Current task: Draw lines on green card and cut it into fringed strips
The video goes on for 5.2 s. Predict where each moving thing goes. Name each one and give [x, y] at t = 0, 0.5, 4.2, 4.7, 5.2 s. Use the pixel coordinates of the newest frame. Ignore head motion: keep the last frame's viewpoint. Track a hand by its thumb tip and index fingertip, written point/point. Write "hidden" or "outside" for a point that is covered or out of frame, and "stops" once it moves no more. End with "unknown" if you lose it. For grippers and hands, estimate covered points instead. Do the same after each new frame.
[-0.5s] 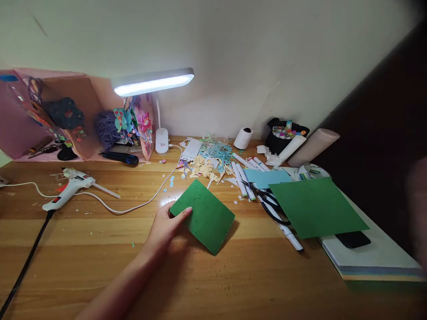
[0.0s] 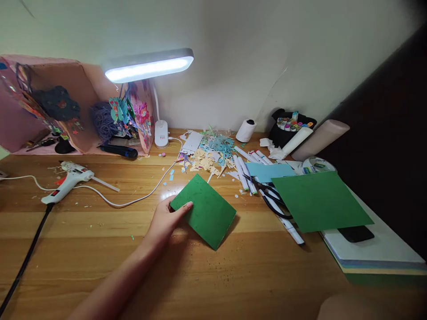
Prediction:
green card, main piece: [204, 211] [205, 213] [211, 223] stops
left hand: [196, 203]/[191, 201] [196, 204]/[191, 204] [198, 192]/[198, 196] stops

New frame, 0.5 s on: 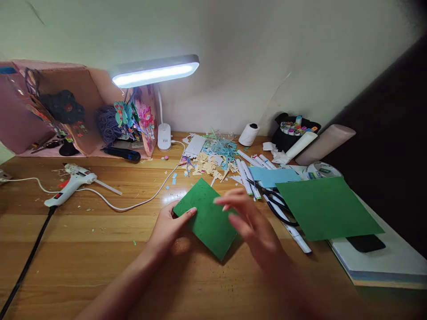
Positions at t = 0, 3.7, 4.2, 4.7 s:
green card, main piece: [208, 219] [215, 229] stops
left hand: [199, 209]/[194, 209] [201, 197]/[201, 201] stops

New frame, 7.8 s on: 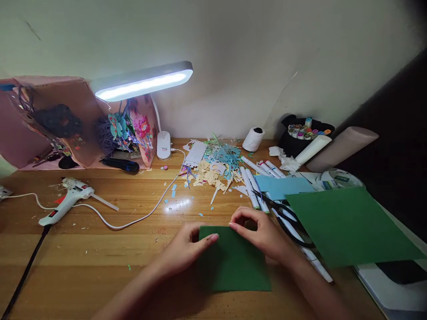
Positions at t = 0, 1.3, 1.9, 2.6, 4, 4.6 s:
green card, main piece: [234, 260] [206, 229] [221, 250] [215, 255] [219, 237] [217, 248]
left hand: [219, 235]/[222, 243] [190, 204]/[190, 216] [206, 220]/[205, 229] [203, 216]/[200, 225] [200, 219]/[188, 207] [214, 230]/[220, 221]
right hand: [230, 222]/[232, 228] [244, 206]/[236, 216] [233, 218]/[232, 228] [232, 218]/[243, 236] [242, 218]/[231, 236] [228, 253]/[216, 215]

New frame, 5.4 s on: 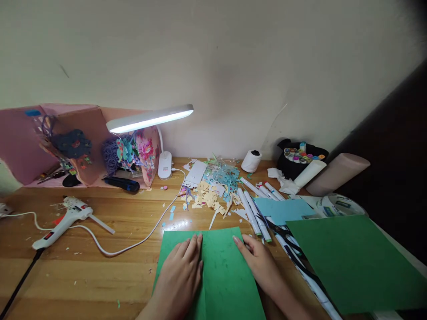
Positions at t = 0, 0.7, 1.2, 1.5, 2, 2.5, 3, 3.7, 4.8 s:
green card, main piece: [206, 274] [203, 266] [204, 269] [204, 270] [204, 266] [178, 262] [177, 267] [185, 279] hidden
green card, spare half: hidden hidden hidden hidden hidden [230, 264] [227, 270] [266, 293] [182, 301]
left hand: [197, 260]/[203, 239] [198, 256]/[208, 229] [199, 259]/[208, 233] [197, 258]/[206, 232] [198, 258]/[205, 236] [197, 260]/[205, 235] [197, 258]/[205, 231] [201, 259]/[203, 232] [182, 257]/[177, 253]
right hand: [234, 239]/[241, 254] [236, 241]/[245, 260] [237, 243]/[249, 262] [237, 234]/[249, 252] [239, 241]/[249, 261] [244, 243]/[254, 262] [241, 260]/[258, 281] [273, 305]/outside [201, 281]/[208, 273]

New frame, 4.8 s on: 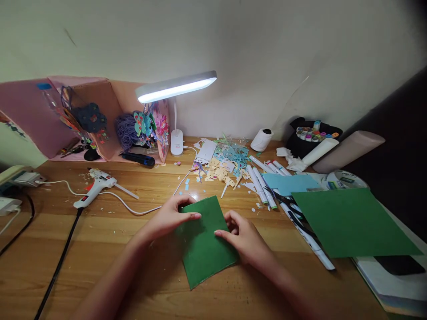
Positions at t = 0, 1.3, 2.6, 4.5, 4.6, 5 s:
green card, main piece: hidden [246, 200] [212, 224] [214, 225] [214, 226] [242, 268]
green card, spare half: [206, 241] [325, 192] [305, 197] [404, 249] [389, 248] [381, 247]
large green card sheet: [354, 222] [354, 222] [328, 226] [392, 255] [389, 254] [387, 252]
left hand: [203, 214]/[197, 212] [233, 236]/[236, 227] [217, 221]/[214, 215] [220, 224]/[217, 217] [221, 223]/[218, 217] [241, 249]/[243, 247]
right hand: [216, 232]/[222, 227] [264, 201]/[260, 196] [334, 193]/[353, 197] [419, 241]/[426, 244] [415, 241]/outside [250, 240]/[246, 237]

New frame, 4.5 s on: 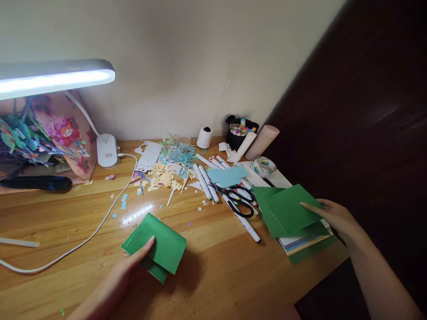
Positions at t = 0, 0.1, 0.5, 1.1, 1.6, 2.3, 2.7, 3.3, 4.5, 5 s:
green card, main piece: [155, 246] [155, 248] [177, 294] [175, 269] [177, 273] [176, 272] [180, 272] [169, 260] [168, 241] [165, 237]
green card, spare half: [295, 208] [289, 209] [281, 215] stops
left hand: [161, 243]/[160, 234] [162, 242]/[162, 234] [174, 272]/[181, 265] [169, 256]/[175, 259] [169, 259]/[178, 263] [169, 255]/[176, 262] [172, 257]/[182, 258] [168, 255]/[173, 260] [167, 249]/[171, 258] [166, 244]/[168, 253]
right hand: [299, 201]/[303, 201] [298, 202]/[306, 199] [183, 257]/[184, 251] [172, 247]/[181, 242] [174, 250]/[187, 246] [180, 234]/[190, 245] [181, 235]/[196, 245] [178, 238]/[193, 257] [176, 243]/[190, 264] [175, 244]/[187, 262]

